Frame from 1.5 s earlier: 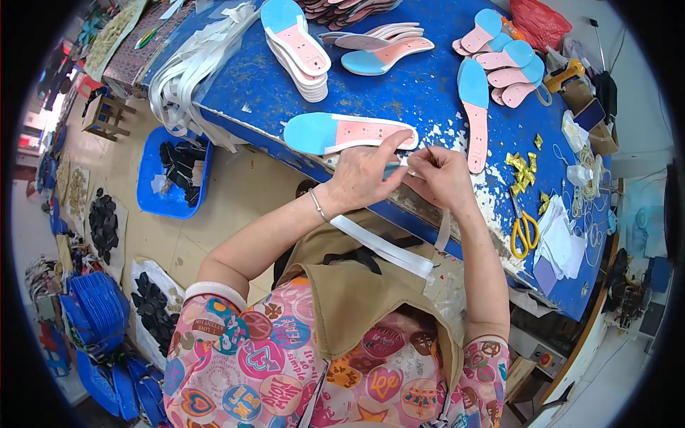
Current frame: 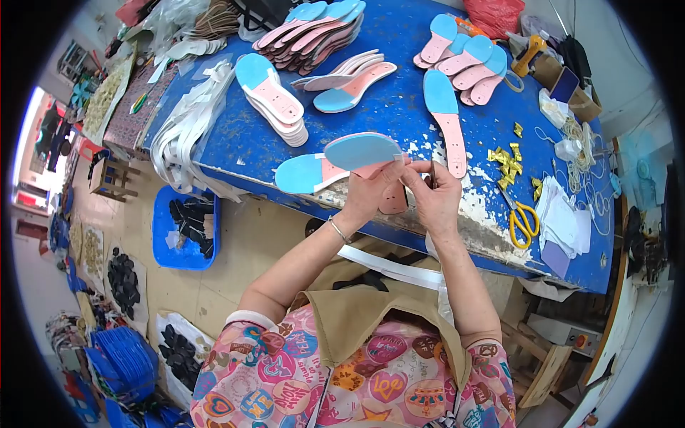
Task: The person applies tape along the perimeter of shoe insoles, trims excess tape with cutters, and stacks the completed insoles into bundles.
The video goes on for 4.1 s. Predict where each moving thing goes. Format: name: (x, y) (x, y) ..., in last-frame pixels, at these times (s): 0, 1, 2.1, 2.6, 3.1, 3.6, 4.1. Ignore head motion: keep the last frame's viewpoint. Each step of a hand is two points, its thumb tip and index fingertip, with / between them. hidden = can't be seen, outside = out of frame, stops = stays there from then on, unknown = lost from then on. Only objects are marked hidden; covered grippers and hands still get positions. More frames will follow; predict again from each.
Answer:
pink and blue insole: (375, 166) (299, 148) (359, 233) (345, 239) (342, 235) (312, 191) (342, 185)
white tape strip: (428, 230) (383, 205) (378, 235) (362, 250) (372, 262) (394, 247) (468, 164)
small dark thread snips: (432, 177) (403, 217) (412, 231) (384, 262) (399, 251) hidden hidden
left hand: (401, 167)/(402, 154) (325, 132)/(338, 141) (361, 214)/(366, 206) (367, 227)/(362, 220) (366, 254)/(368, 244) (342, 196)/(339, 186) (350, 162)/(352, 158)
right hand: (407, 173)/(409, 173) (374, 217)/(372, 221) (380, 235)/(379, 235) (365, 262)/(368, 251) (377, 261)/(377, 259) (416, 278)/(408, 262) (507, 127)/(504, 132)

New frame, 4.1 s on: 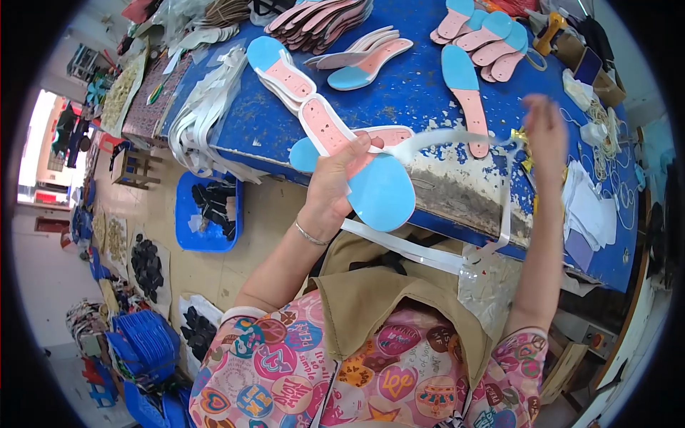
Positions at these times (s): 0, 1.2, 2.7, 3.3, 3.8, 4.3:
pink and blue insole: (356, 163) (371, 177) (312, 157) (353, 139) stops
white tape strip: (487, 140) (476, 146) (475, 145) (581, 275) (570, 301) (529, 252)
small dark thread snips: hidden (425, 186) hidden hidden (640, 321) (590, 231)
left hand: (363, 138)/(365, 134) (385, 171)/(386, 167) (362, 148)/(348, 113) (426, 125)/(441, 97) (458, 101)/(479, 75) (451, 102)/(462, 87)
right hand: (529, 102)/(525, 108) (409, 185)/(408, 201) (381, 200)/(369, 177) unknown

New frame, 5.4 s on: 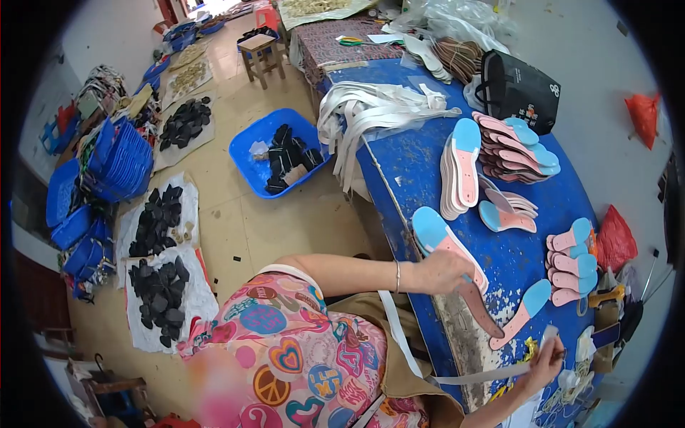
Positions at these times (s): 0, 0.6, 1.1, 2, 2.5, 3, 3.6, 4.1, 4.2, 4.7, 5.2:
pink and blue insole: (471, 294) (463, 303) (473, 295) (474, 304) (463, 312) (463, 310) (486, 295) (491, 273) (496, 266) (516, 275) (487, 331)
white tape strip: (498, 373) (463, 364) (467, 352) (466, 341) (461, 355) (458, 358) (450, 359) (451, 353) (467, 343) (478, 323) (496, 341)
small dark thread snips: (559, 354) (512, 331) hidden hidden hidden hidden hidden (483, 324) (484, 325) (486, 328) (481, 338)
left hand: (463, 280)/(468, 274) (452, 291)/(485, 271) (460, 288)/(494, 265) (467, 298)/(482, 289) (470, 301)/(466, 292) (449, 302)/(461, 292) (497, 307)/(499, 294) (491, 301)/(492, 303) (499, 281)/(498, 291) (506, 253)/(509, 260) (479, 338)/(481, 329)
right hand: (555, 340)/(556, 338) (501, 319)/(499, 321) (494, 312)/(492, 313) (480, 295)/(478, 297) (479, 305)/(479, 311) (469, 314)/(478, 314) (490, 309)/(488, 312) (477, 312)/(479, 311) (478, 320)/(480, 316) (482, 311)/(477, 306) (507, 338)/(508, 327)

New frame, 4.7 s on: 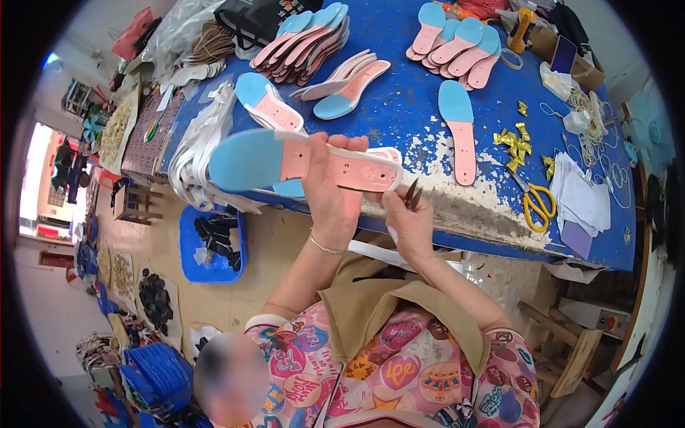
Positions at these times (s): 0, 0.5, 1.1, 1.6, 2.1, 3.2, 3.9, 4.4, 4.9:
pink and blue insole: (305, 164) (370, 222) (379, 229) (366, 231) (353, 230) (358, 205) (376, 201) (360, 205) (371, 206)
white tape strip: (396, 203) (432, 197) (396, 222) (383, 241) (391, 256) (434, 167) (435, 175) stops
small dark thread snips: (412, 196) (418, 208) (426, 223) (404, 250) (421, 248) hidden (408, 218) (401, 230) (414, 218)
left hand: (313, 143)/(328, 140) (397, 222)/(397, 209) (386, 199)/(389, 193) (383, 211)/(380, 204) (380, 242)/(381, 235) (369, 186)/(369, 180) (381, 196)/(382, 193) (329, 179)/(345, 176) (345, 186)/(376, 186)
right hand: (387, 190)/(381, 190) (419, 194)/(410, 182) (399, 223)/(399, 224) (387, 248)/(390, 240) (401, 258)/(403, 262) (400, 209)/(393, 198) (384, 221)/(400, 237) (380, 235)/(397, 245) (390, 230)/(388, 223)

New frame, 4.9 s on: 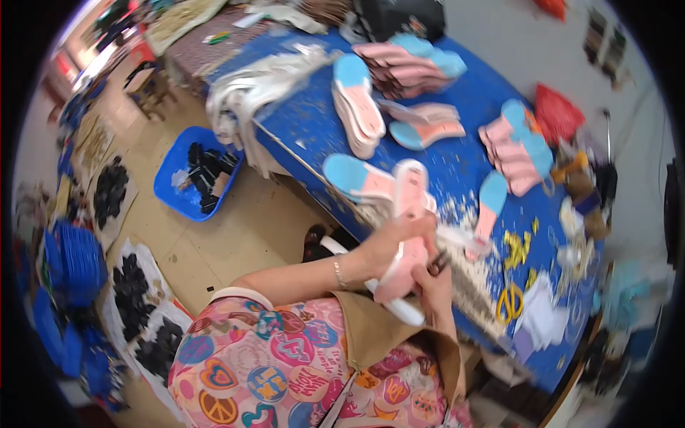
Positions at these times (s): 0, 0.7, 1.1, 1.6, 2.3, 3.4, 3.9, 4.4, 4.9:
pink and blue insole: (407, 235) (374, 176) stops
white tape strip: (460, 239) (455, 233) (466, 236) (466, 244) (423, 275) (357, 212) (321, 228) (317, 231) (351, 242)
small dark thread snips: (438, 263) (467, 248) (498, 257) (533, 267) (445, 293) (369, 247) (361, 243) (351, 238) (398, 260)
left hand: (427, 212)/(438, 225) (426, 213)/(439, 182) (428, 235)/(441, 221) (418, 229)/(417, 231) (403, 277)/(413, 276) (351, 201)/(380, 196) (307, 206)/(306, 208) (299, 194)/(294, 201) (313, 232)/(321, 227)
right hand: (414, 263)/(414, 256) (461, 243)/(466, 236) (493, 248)/(498, 243) (522, 256)/(518, 258) (430, 288)/(422, 289) (353, 253)/(356, 227) (351, 247)/(350, 211) (342, 248)/(329, 235) (380, 265)/(375, 262)

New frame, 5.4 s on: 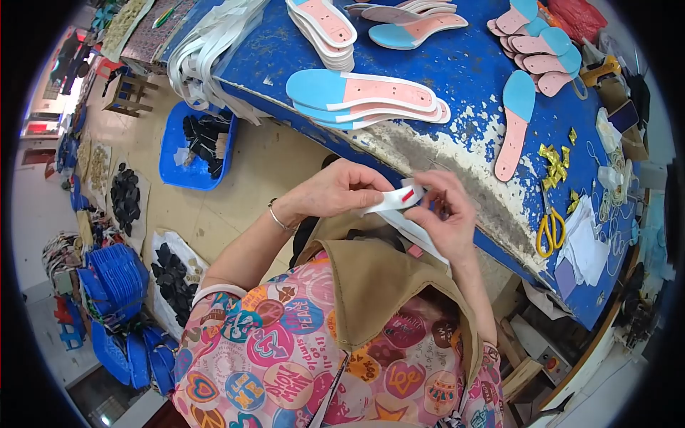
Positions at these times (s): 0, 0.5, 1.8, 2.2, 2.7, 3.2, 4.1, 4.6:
pink and blue insole: (516, 123) (516, 123) (515, 126) (419, 146) (414, 145) (414, 146) (424, 157) (419, 158)
white tape strip: (396, 199) (389, 192) (528, 337) (507, 265) (468, 204) (451, 195) (459, 201) (448, 217)
small dark thread snips: (439, 205) (482, 219) (598, 339) (587, 252) (520, 179) (449, 128) hidden hidden
left hand: (381, 202)/(393, 198) (369, 194)/(387, 190) (515, 99)/(516, 95) (399, 132)/(404, 123) (398, 133)/(414, 100) (392, 142)/(406, 86) (414, 142)/(413, 128) (412, 146)/(404, 132)
right hand: (416, 211)/(419, 180) (469, 205)/(468, 200) (583, 322)/(582, 316) (569, 226)/(571, 227) (460, 135)/(457, 138) (429, 127)/(428, 129) (434, 148)/(439, 152) (432, 153)/(437, 146)

